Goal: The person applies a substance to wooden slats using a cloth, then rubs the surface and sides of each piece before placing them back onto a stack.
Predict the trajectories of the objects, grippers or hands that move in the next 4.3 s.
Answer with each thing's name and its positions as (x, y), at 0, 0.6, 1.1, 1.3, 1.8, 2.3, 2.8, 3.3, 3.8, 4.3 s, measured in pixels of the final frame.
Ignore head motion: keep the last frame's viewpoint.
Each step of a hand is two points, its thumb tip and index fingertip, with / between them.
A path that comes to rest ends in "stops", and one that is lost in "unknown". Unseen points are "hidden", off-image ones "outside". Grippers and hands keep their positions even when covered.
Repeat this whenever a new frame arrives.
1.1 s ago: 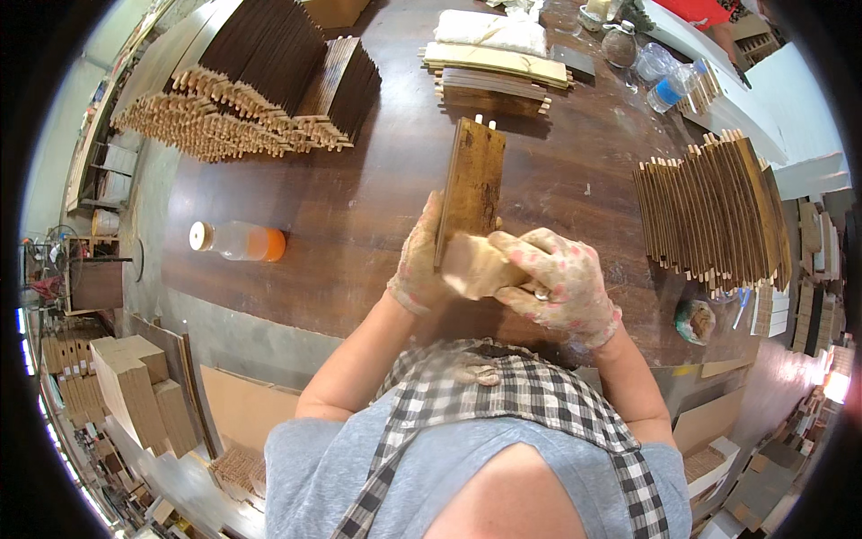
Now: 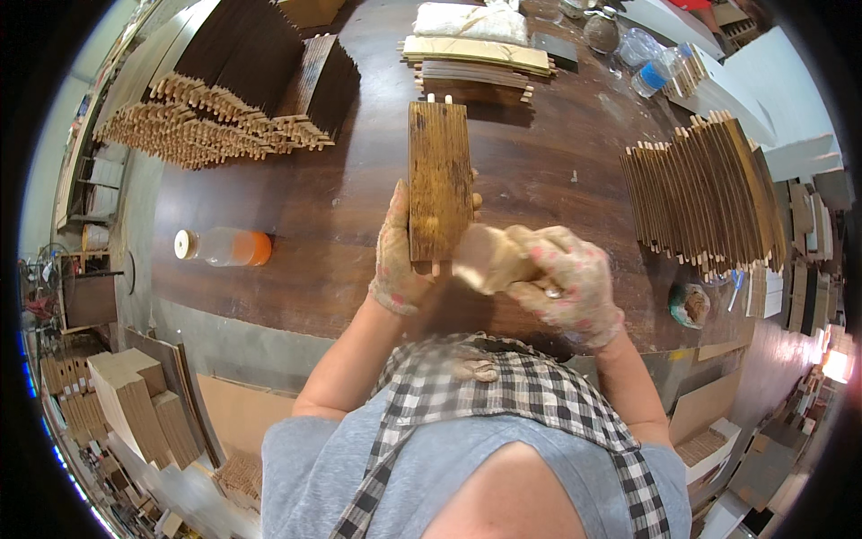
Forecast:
brown wooden slat with dowels: (439, 181) (431, 192) (472, 237) (474, 237) (472, 223) (500, 248) (471, 173) (517, 178) (511, 184) (471, 258)
sanding block with stained cloth: (493, 260) (535, 240) (582, 163) (542, 191) (588, 194) (557, 87) (511, 224) (604, 244) (600, 264) (553, 233)
left hand: (396, 183)/(453, 170) (389, 192)/(447, 179) (425, 230)/(482, 228) (441, 238)/(482, 223) (436, 214)/(496, 218) (470, 238)/(512, 236) (446, 192)/(455, 167) (476, 207)/(482, 168) (505, 210)/(501, 157) (448, 218)/(481, 215)
right hand: (512, 289)/(512, 236) (545, 269)/(550, 223) (578, 195)/(586, 152) (557, 218)/(557, 168) (574, 213)/(587, 165) (534, 116)/(566, 71) (508, 256)/(514, 191) (610, 236)/(606, 215) (603, 264)/(606, 243) (562, 259)/(567, 214)

